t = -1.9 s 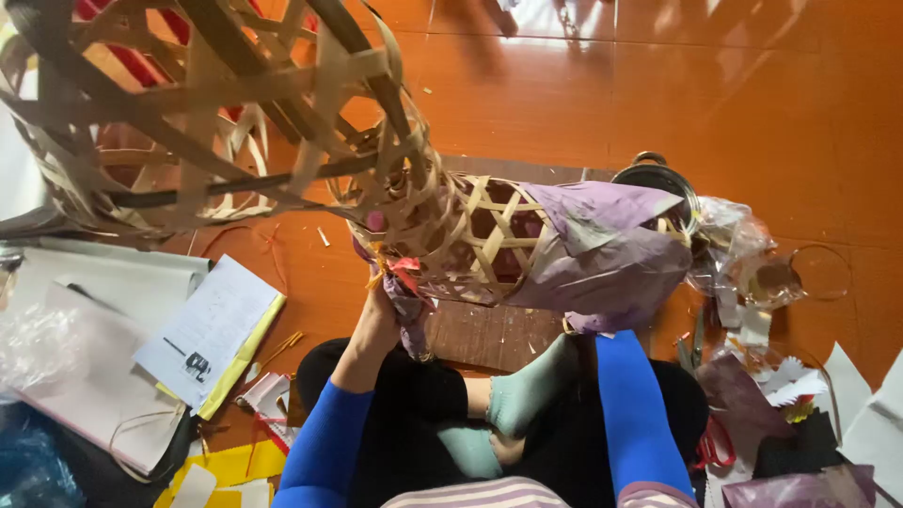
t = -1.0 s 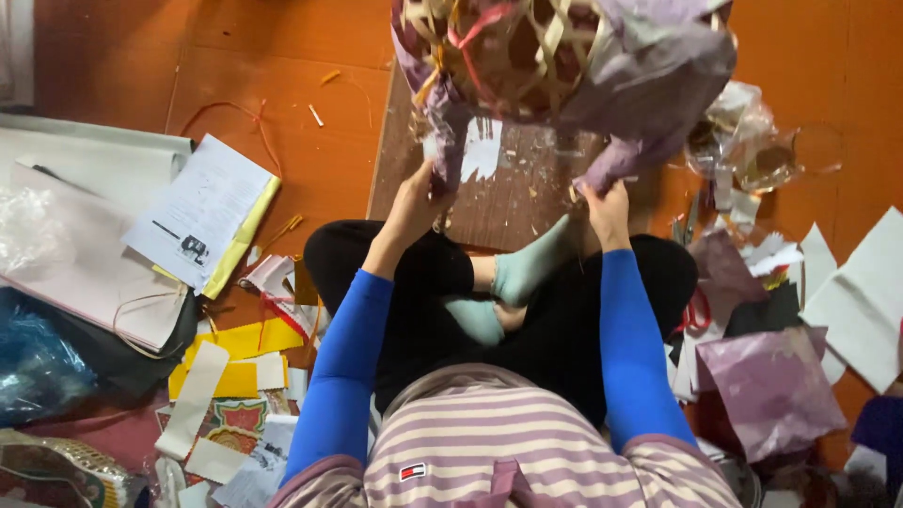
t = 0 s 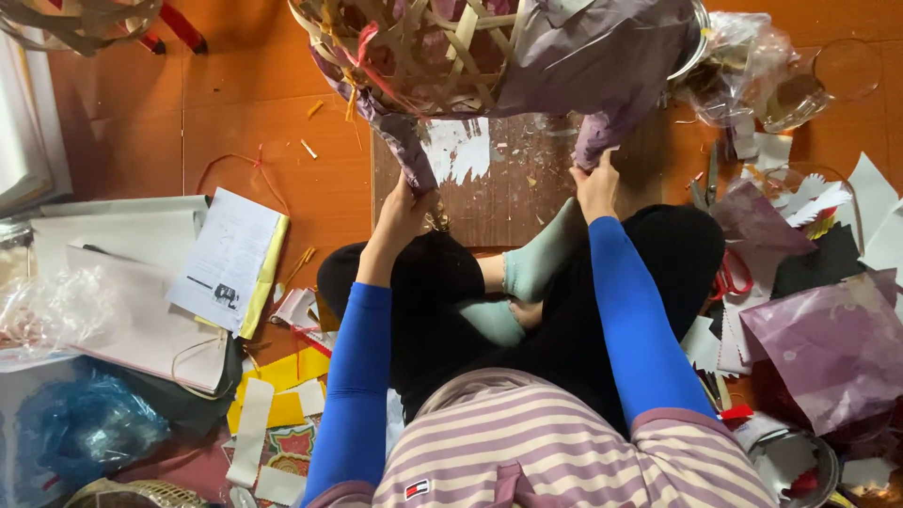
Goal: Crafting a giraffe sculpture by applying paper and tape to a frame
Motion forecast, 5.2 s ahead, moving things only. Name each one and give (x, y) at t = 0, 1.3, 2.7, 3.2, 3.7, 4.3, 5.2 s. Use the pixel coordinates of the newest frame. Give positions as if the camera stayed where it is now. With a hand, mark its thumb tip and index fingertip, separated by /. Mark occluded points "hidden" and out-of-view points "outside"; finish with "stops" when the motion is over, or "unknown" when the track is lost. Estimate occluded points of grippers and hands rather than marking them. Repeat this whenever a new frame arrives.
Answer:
bamboo giraffe frame with purple paper: (515, 49) outside outside outside (538, 51) (509, 11) (509, 11)
left hand: (436, 194)/(420, 177) (363, 174)/(346, 164) (276, 142)/(253, 135) (271, 200)/(252, 167) (242, 262)/(224, 259) (317, 319)/(304, 302) (394, 331)/(370, 270)
right hand: (572, 169)/(598, 148) (557, 185)/(579, 145) (550, 203)/(567, 160) (460, 212)/(475, 154) (470, 167)/(468, 151) (476, 204)/(471, 209) (411, 315)/(407, 301)

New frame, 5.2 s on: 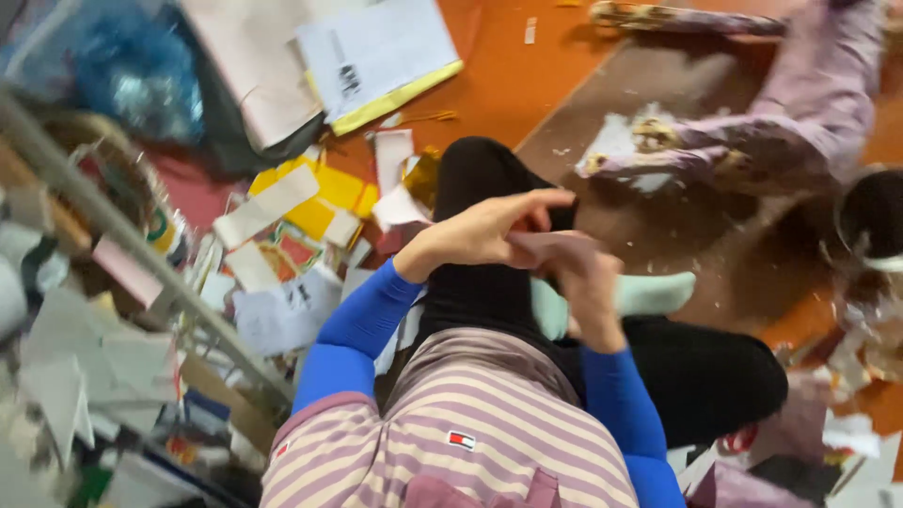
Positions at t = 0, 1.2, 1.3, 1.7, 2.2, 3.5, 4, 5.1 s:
bamboo giraffe frame with purple paper: (818, 78) (818, 78) (818, 78) (818, 78) (784, 82) (770, 96) stops
black paper square: hidden hidden hidden hidden hidden (569, 286) (716, 274) (729, 263)
black paper square: (783, 473) (783, 473) (783, 473) (775, 481) (786, 489) (570, 294) (716, 274) (626, 302)
white paper strip with serrated edges: (553, 250) (647, 434) stops
right hand: (531, 257)/(539, 243) (777, 467)/(776, 459) (777, 465)/(776, 459) (763, 458)/(767, 477) (805, 488)/(801, 492) (656, 318)/(666, 328) (745, 306)/(740, 312) (653, 308)/(640, 299)

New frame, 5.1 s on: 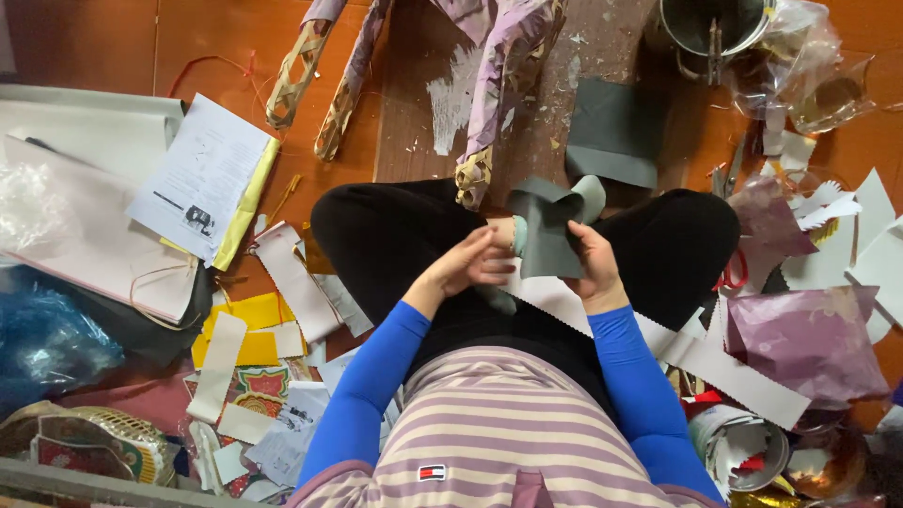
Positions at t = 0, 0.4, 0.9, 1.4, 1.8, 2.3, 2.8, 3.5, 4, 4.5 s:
bamboo giraffe frame with purple paper: (473, 17) (473, 17) (473, 17) (473, 17) (473, 17) (473, 17) (498, 5) (497, 7) (499, 13) (497, 32)
black paper square: (550, 226) (538, 227) (514, 220) (461, 202) (438, 165) (445, 170) (467, 177) (485, 191) (476, 184) (471, 158)
left hand: (491, 229)/(497, 225) (483, 229)/(482, 223) (475, 219)/(467, 203) (434, 197)/(449, 199) (422, 188)/(448, 198) (471, 179)/(443, 179) (478, 153)/(459, 147) (500, 166)/(487, 145) (494, 158)/(486, 147) (495, 176)/(485, 147)
right hand: (565, 222)/(552, 220) (558, 220)/(564, 218) (531, 220)/(541, 216) (516, 191)/(519, 158) (477, 191)/(478, 192) (481, 162)/(484, 168) (475, 157)/(480, 160) (480, 220)/(481, 207) (484, 181)/(483, 164) (488, 177)/(482, 140)

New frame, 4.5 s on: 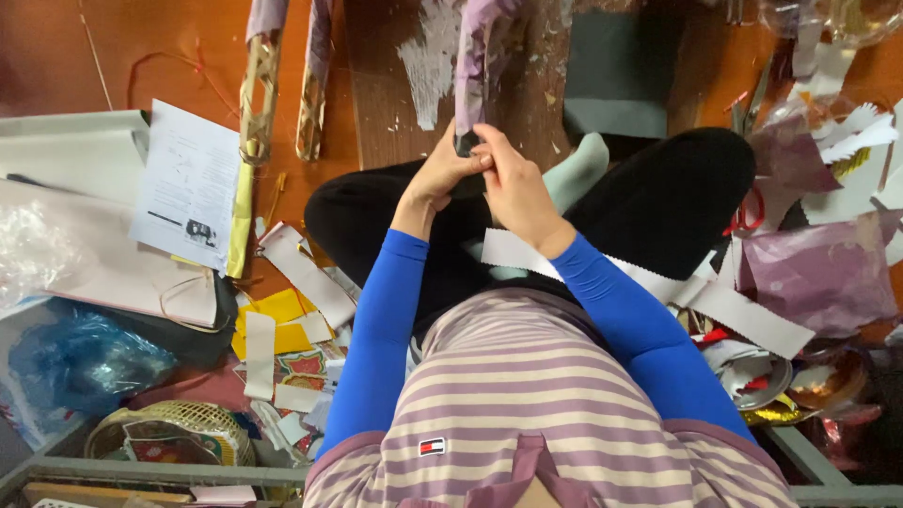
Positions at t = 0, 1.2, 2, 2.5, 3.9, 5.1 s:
bamboo giraffe frame with purple paper: (480, 14) outside outside outside outside outside
black paper square: (467, 145) (471, 177) (479, 176) (483, 177) (485, 184) hidden
red paper strip with white back: hidden (592, 136) (730, 90) (650, 17) (578, 125) (590, 119)
left hand: (496, 158)/(481, 119) (490, 140)/(478, 141) (490, 137)/(484, 140) (496, 134)/(491, 128) (450, 157)/(453, 164) (510, 166)/(473, 134)
right hand: (489, 168)/(477, 130) (607, 144)/(599, 130) outside (648, 2)/outside (522, 161)/(523, 169) (524, 161)/(515, 179)

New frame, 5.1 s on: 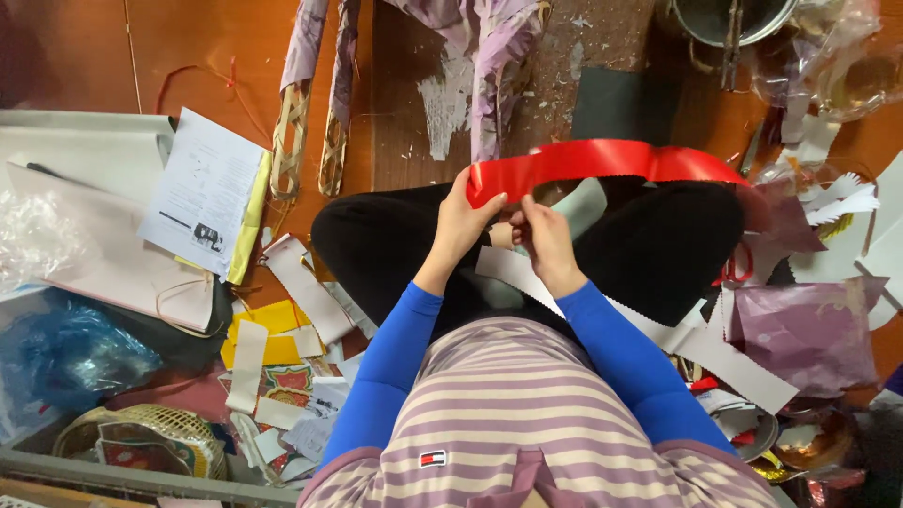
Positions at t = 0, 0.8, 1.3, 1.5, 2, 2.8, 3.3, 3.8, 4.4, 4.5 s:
bamboo giraffe frame with purple paper: (444, 17) (452, 17) (445, 19) (441, 8) (438, 2) outside outside outside outside outside
red paper strip with white back: (586, 159) (561, 165) (494, 78) (603, 151) (571, 164) (456, 138) (472, 90) (522, 143) (555, 137) (542, 135)
left hand: (508, 195)/(475, 162) (499, 198)/(463, 152) (546, 139)/(546, 99) (529, 167)/(507, 124) (504, 181)/(485, 165) (454, 155)/(390, 123) (531, 122)/(525, 87) (506, 155)/(479, 127) (502, 165)/(467, 123) (506, 169)/(470, 121)
right hand: (521, 192)/(512, 208) (471, 158)/(468, 154) (538, 151)/(540, 143) (528, 157)/(525, 162) (517, 177)/(507, 192) (457, 148)/(461, 140) (477, 164)/(498, 134) (520, 132)/(521, 147) (477, 141)/(483, 129) (460, 135)/(470, 122)

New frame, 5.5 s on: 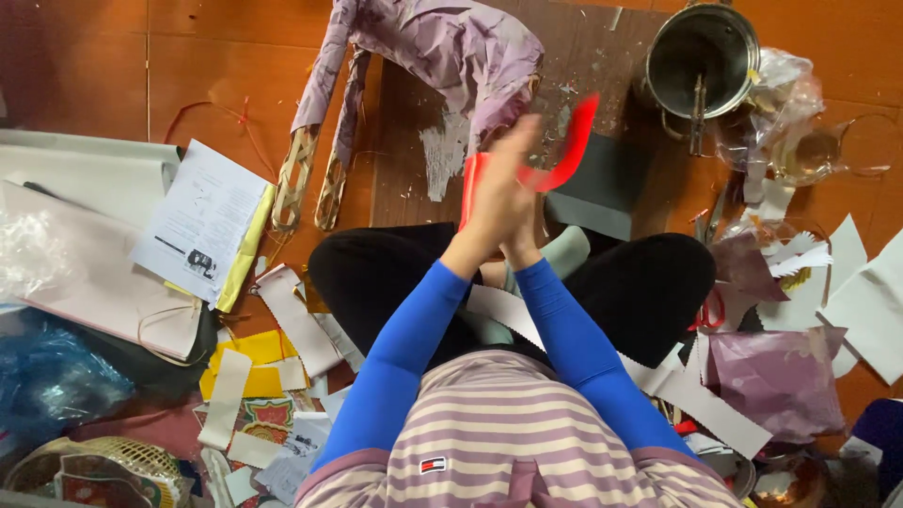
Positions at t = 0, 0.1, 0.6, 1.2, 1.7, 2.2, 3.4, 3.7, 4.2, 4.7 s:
red paper strip with white back: (536, 176) (491, 181) (510, 173) (480, 204) (470, 190) (493, 163) (485, 183) (486, 186) (493, 174) (494, 181)
left hand: (543, 170)/(529, 120) (492, 165)/(470, 137) (504, 183)/(471, 157) (491, 180)/(471, 152) (442, 124)/(381, 91) (497, 119)/(479, 98) (503, 165)/(495, 174) (507, 170)/(497, 182) (507, 191)/(489, 180) (502, 162)/(498, 156)
right hand: (495, 163)/(494, 168) (501, 165)/(494, 175) (572, 176)/(599, 173) (470, 161)/(479, 161) (468, 159)/(475, 153) (519, 128)/(526, 128) (459, 232)/(477, 209) (460, 230)/(475, 211) (458, 230)/(474, 207) (530, 148)/(531, 163)

